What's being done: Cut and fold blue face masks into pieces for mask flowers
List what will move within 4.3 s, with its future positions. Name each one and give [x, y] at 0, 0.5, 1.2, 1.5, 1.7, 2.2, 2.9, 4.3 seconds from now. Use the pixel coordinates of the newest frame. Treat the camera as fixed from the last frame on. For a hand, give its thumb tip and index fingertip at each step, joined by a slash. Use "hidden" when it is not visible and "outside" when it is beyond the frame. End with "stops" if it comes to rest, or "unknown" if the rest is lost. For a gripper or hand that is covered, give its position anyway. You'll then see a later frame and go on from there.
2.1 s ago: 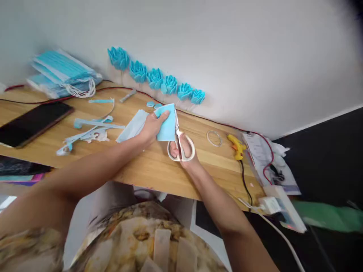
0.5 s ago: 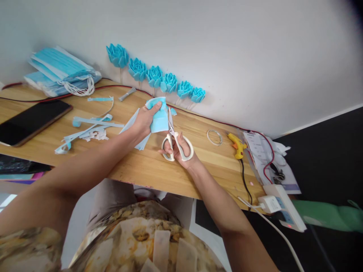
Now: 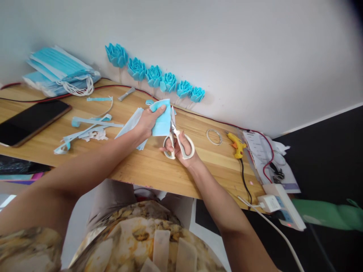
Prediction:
white-handled scissors: [175, 135] [179, 133] [180, 133] [180, 134] [181, 134] [179, 132] [181, 132] [201, 123]
blue mask fabric piece: [162, 119] [165, 123] [166, 124] [167, 124] [167, 125] [166, 123] [168, 129] [170, 129]
left hand: [169, 104]/[166, 109] [174, 110]/[169, 114] [173, 111]/[170, 117] [173, 112]/[170, 117] [173, 112]/[170, 117] [172, 110]/[170, 115] [178, 116]/[173, 121] [179, 119]/[172, 122]
right hand: [181, 130]/[168, 137] [184, 128]/[170, 132] [185, 127]/[172, 134] [186, 128]/[176, 139] [185, 128]/[175, 140] [186, 128]/[172, 131] [189, 126]/[175, 140] [202, 117]/[190, 116]

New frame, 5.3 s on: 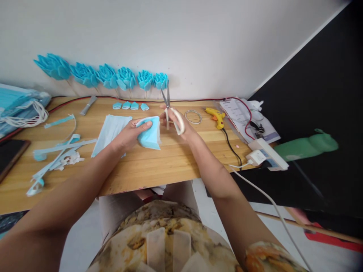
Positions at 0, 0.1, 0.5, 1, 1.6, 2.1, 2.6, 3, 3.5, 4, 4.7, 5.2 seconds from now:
white-handled scissors: [170, 113] [174, 110] [176, 111] [169, 120] [174, 142] stops
blue mask fabric piece: [150, 132] [149, 133] [148, 134] [146, 126] [151, 135] [148, 117] [153, 116] stops
left hand: [154, 123]/[151, 127] [154, 123]/[151, 127] [153, 123]/[150, 127] [147, 117]/[146, 119] [157, 125]/[155, 127] [142, 112]/[141, 114] [142, 112]/[139, 118] [144, 112]/[141, 114] [143, 109]/[140, 116] [144, 110]/[142, 115] [140, 109]/[136, 118] [139, 112]/[135, 118]
right hand: [164, 108]/[161, 109] [175, 100]/[161, 109] [182, 97]/[162, 107] [167, 124]/[165, 113] [152, 123]/[147, 114] [156, 112]/[155, 109] [168, 101]/[173, 115] [167, 103]/[170, 115] [166, 103]/[167, 115] [165, 104]/[168, 116] [160, 107]/[165, 115] [163, 106]/[172, 118]

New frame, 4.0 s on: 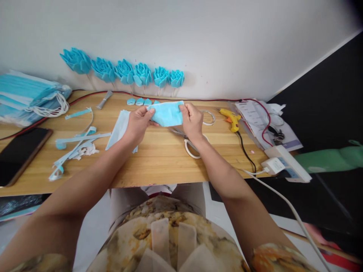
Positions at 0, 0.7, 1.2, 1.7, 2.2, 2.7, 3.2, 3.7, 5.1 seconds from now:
blue mask fabric piece: [167, 114] [165, 113] [166, 113] [171, 104] [183, 97] [187, 98] [177, 104] [165, 112] [161, 116]
white and blue mask fabric strip: hidden hidden hidden hidden [153, 108] [123, 104] [144, 133] stops
left hand: [159, 106]/[156, 112] [155, 105]/[150, 114] [154, 108]/[149, 114] unknown
right hand: [181, 102]/[182, 115] [175, 105]/[179, 113] [179, 103]/[185, 117] [184, 100]/[185, 115] [193, 95]/[190, 105] [194, 95]/[191, 106] [180, 104]/[177, 104] [173, 110]/[171, 110] [165, 119]/[162, 117]

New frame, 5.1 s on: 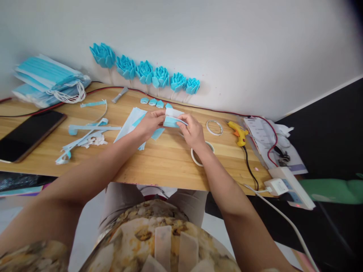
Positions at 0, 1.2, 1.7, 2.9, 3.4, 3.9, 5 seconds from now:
left hand: [172, 117]/[172, 117] [175, 116]/[172, 119] [174, 116]/[171, 119] [173, 118]/[170, 118] [174, 116]/[171, 116] [172, 111]/[167, 113] [179, 123]/[173, 127]
right hand: [177, 122]/[174, 120] [179, 119]/[179, 111] [181, 117]/[181, 120] [181, 122]/[179, 110] [180, 123]/[178, 108] [179, 123]/[177, 110] [182, 117]/[181, 119]

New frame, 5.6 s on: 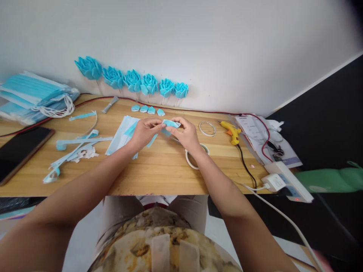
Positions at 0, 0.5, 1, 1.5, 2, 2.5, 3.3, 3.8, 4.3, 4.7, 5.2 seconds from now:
blue mask fabric piece: [170, 125] [165, 124] [164, 122] [163, 125] [164, 123] [167, 129] [162, 122] [163, 123] [166, 132] [166, 128] [163, 124]
left hand: [167, 125]/[166, 128] [165, 119]/[159, 122] [167, 121]/[167, 124] [166, 122]/[164, 123] [165, 122]/[165, 124] [168, 126]/[167, 129] [166, 124]/[164, 123] [168, 124]/[164, 125] [172, 133]/[167, 136] [170, 129]/[168, 130] [167, 124]/[165, 126]
right hand: [167, 127]/[168, 125] [171, 126]/[172, 126] [167, 127]/[169, 125] [167, 125]/[171, 130] [174, 120]/[172, 125] [172, 120]/[177, 130] [165, 126]/[171, 131] [166, 125]/[168, 120] [163, 127]/[165, 131] [167, 124]/[165, 119] [167, 128]/[171, 129]

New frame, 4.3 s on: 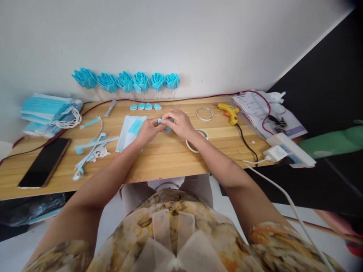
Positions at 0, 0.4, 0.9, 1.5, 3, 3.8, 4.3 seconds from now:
white-handled scissors: [189, 139] [189, 139] [189, 139] [189, 139] [189, 139] [193, 120] [166, 120]
blue mask fabric piece: [164, 124] [163, 121] [160, 117] [159, 118] [154, 113] [144, 110] [142, 109]
left hand: [169, 124]/[166, 127] [167, 120]/[166, 122] [163, 116]/[163, 118] [161, 114]/[161, 118] [158, 113]/[155, 114] [146, 109]/[145, 106] [144, 108]/[141, 107]
right hand: [160, 120]/[164, 123] [163, 117]/[161, 112] [165, 120]/[169, 121] [167, 120]/[167, 121] [176, 116]/[175, 119] [185, 126]/[186, 117] [169, 114]/[158, 122]

